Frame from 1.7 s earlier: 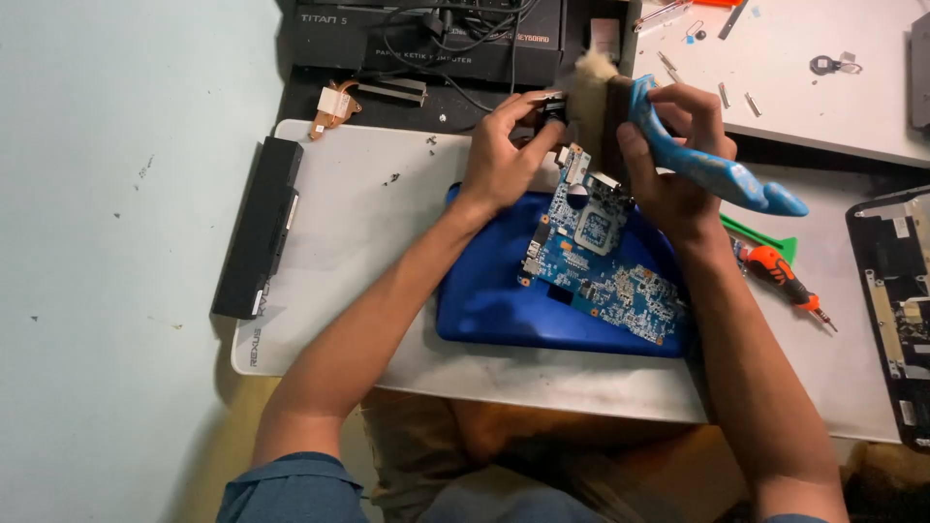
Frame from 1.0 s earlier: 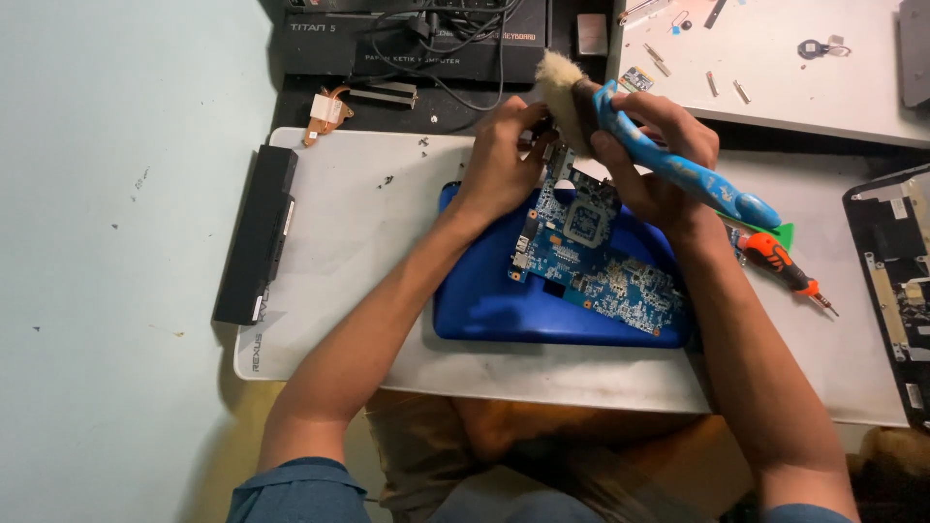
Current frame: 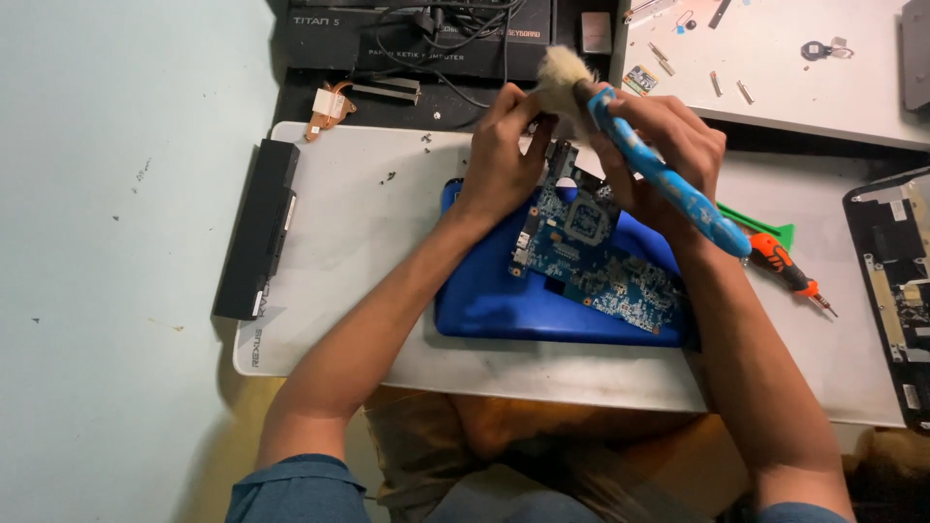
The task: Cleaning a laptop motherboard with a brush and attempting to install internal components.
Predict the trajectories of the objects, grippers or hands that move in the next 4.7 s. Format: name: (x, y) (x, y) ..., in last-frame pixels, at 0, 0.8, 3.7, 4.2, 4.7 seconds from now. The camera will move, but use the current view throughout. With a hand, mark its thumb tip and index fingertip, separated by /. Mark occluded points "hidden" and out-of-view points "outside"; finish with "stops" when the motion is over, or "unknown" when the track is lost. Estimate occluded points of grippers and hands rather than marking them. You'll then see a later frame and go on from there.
blue-handled paintbrush: (639, 153) (643, 163) (688, 144) (712, 131) (712, 131)
black cooling fan with metal plate: (541, 123) (516, 77) (551, 164) (509, 141) (525, 156)
left hand: (547, 126)/(557, 102) (534, 102)/(515, 78) (558, 180)/(563, 156) (514, 151)/(513, 128) (533, 172)/(527, 150)
right hand: (600, 138)/(608, 105) (597, 151)/(612, 115) (695, 123)/(710, 105) (588, 228)/(591, 173) (561, 210)/(556, 142)

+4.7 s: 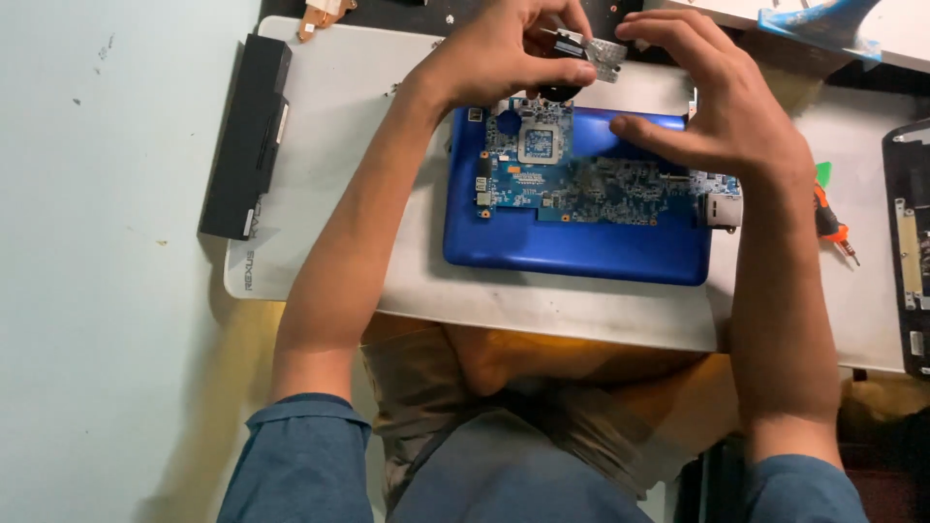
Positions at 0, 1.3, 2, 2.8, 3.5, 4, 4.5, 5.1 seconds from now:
black cooling fan with metal plate: (581, 58) (563, 107) (564, 101) (551, 118) hidden hidden hidden hidden
blue laptop motherboard: (603, 186) (603, 186) (603, 186) (603, 186) (603, 186) (647, 188) (721, 115) (626, 151)
left hand: (588, 79)/(584, 50) (558, 98)/(581, 50) (568, 85)/(583, 33) (547, 104)/(557, 60) (600, 127)/(605, 72) (590, 227)/(629, 156) (609, 54)/(661, 43) (603, 109)/(629, 112)
right hand: (614, 129)/(623, 41) (573, 162)/(579, 49) (561, 135)/(602, 68) (565, 160)/(571, 75) (800, 5)/outside unknown

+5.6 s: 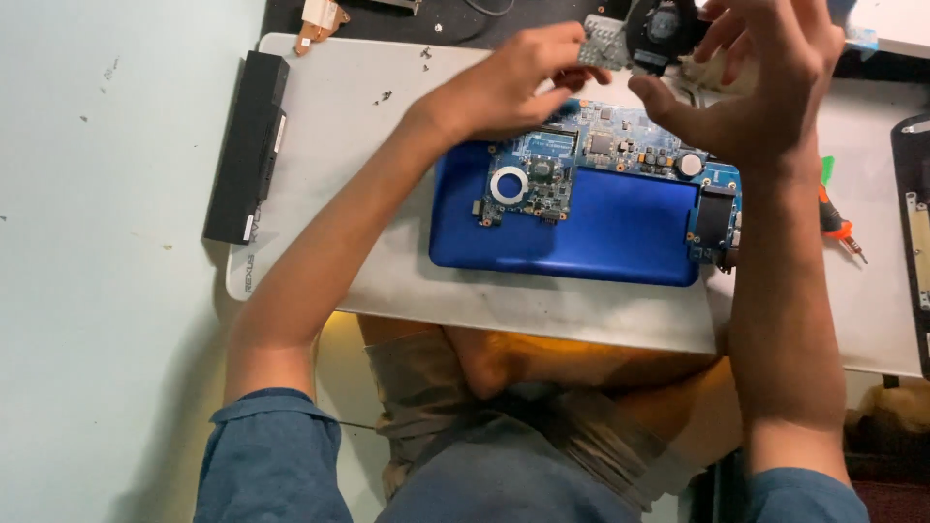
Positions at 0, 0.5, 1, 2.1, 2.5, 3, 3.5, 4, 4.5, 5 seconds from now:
black cooling fan with metal plate: (654, 32) (592, 69) (580, 76) (573, 75) (563, 111) (588, 75) (556, 105) (545, 111) (530, 139) (530, 145)
blue laptop motherboard: (610, 150) (572, 142) (560, 132) stops
left hand: (572, 86)/(598, 82) (534, 143)/(526, 107) (501, 81)/(514, 58) (545, 115)/(543, 68) (526, 140)/(542, 101) (534, 97)/(550, 32) (541, 144)/(557, 87) (515, 151)/(532, 84) (491, 167)/(535, 103) (490, 174)/(521, 120)
right hand: (630, 66)/outside (603, 99)/(620, 32) (594, 103)/(607, 40) (572, 104)/(609, 50) (630, 89)/(598, 26) (600, 80)/(611, 73) (575, 118)/(581, 108) (578, 138)/(579, 77) (577, 147)/(577, 127) (577, 152)/(578, 123)

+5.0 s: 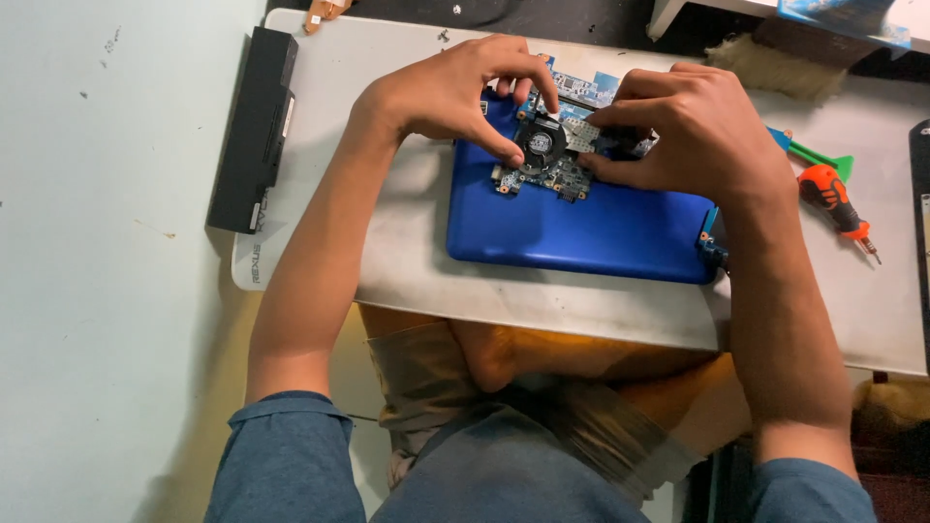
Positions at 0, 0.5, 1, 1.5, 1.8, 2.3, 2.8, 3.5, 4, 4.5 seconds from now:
black cooling fan with metal plate: (551, 142) (548, 145) (547, 148) (544, 152) (544, 151) (545, 153) (542, 154) (540, 152) (544, 163) (544, 163)
orange and black screwdriver: (837, 205) (837, 205) (837, 205) (837, 205) (837, 205) (837, 205) (837, 205) (837, 205) (837, 205) (761, 184)
left hand: (507, 171)/(544, 116) (512, 179)/(542, 126) (511, 184)/(541, 130) (504, 188)/(538, 134) (502, 185)/(539, 132) (513, 181)/(539, 129) (502, 192)/(538, 125) (503, 186)/(533, 129) (548, 114)/(551, 102) (557, 97)/(563, 93)
right hand: (598, 152)/(600, 122) (593, 155)/(592, 124) (590, 158)/(588, 130) (584, 163)/(585, 131) (586, 164)/(585, 131) (604, 157)/(586, 132) (600, 163)/(591, 137) (594, 167)/(589, 140) (834, 198)/(858, 174) (739, 210)/(738, 175)

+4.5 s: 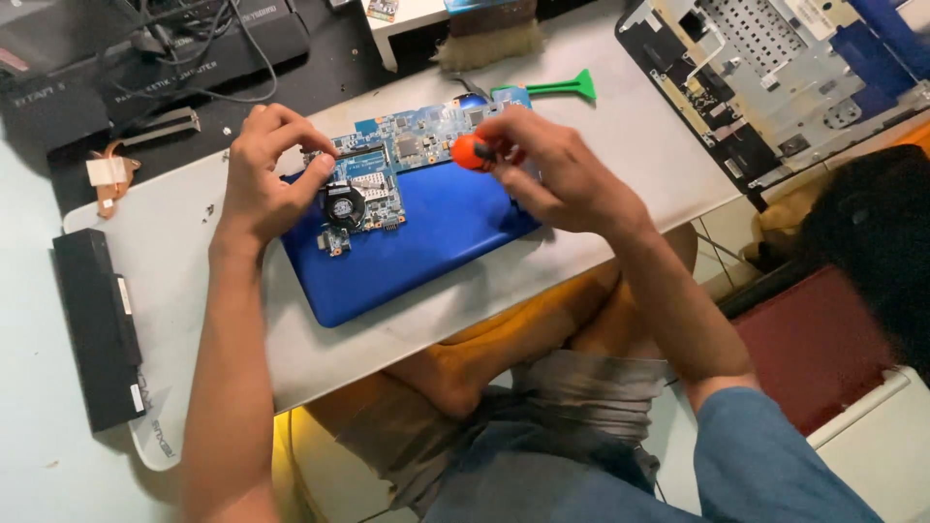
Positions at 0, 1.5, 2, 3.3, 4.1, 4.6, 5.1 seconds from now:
orange and black screwdriver: (477, 151) (262, 156) (264, 157) (264, 172) (251, 164) (243, 169) (254, 165)
left hand: (327, 163)/(330, 157) (339, 193)/(309, 174) (343, 193)/(310, 174) (342, 206)/(308, 168) (340, 192)/(328, 176) (324, 188)/(325, 168) (333, 191)/(328, 170)
right hand: (503, 169)/(480, 146) (328, 150)/(273, 107) (334, 150)/(273, 111) (302, 175)/(263, 141) (311, 169)/(244, 130) (303, 179)/(248, 135) (308, 171)/(259, 137)

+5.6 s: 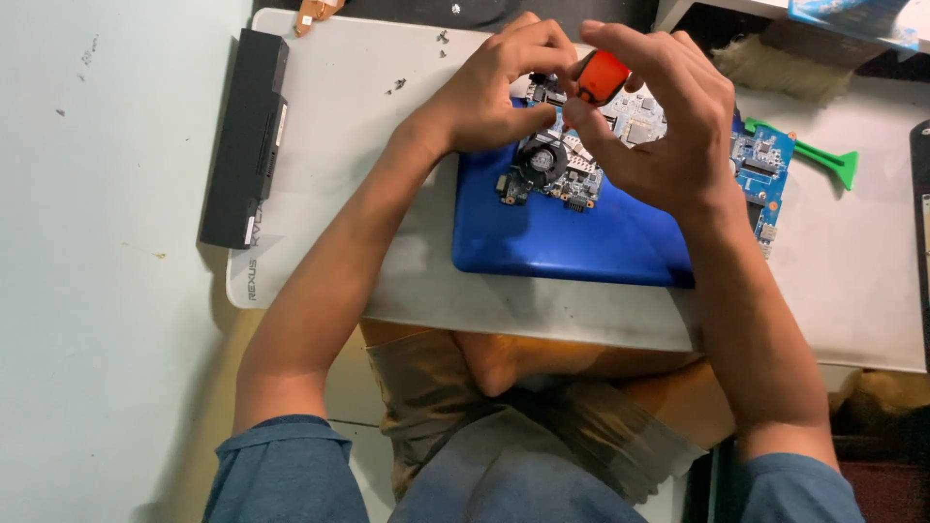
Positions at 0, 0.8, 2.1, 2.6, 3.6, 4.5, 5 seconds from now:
orange and black screwdriver: (597, 81) (570, 119) (566, 146) (577, 144) (571, 135) (563, 149) (574, 130)
left hand: (548, 116)/(561, 97) (559, 129)/(566, 102) (545, 108)/(561, 89) (535, 203)/(554, 140) (518, 201)/(531, 126) (515, 189)/(538, 130) (519, 190)/(544, 123)
right hand: (577, 96)/(589, 33) (562, 134)/(564, 60) (572, 169)/(538, 103) (576, 159)/(540, 83) (543, 138)/(541, 100) (539, 147)/(570, 102) (549, 148)/(607, 112)

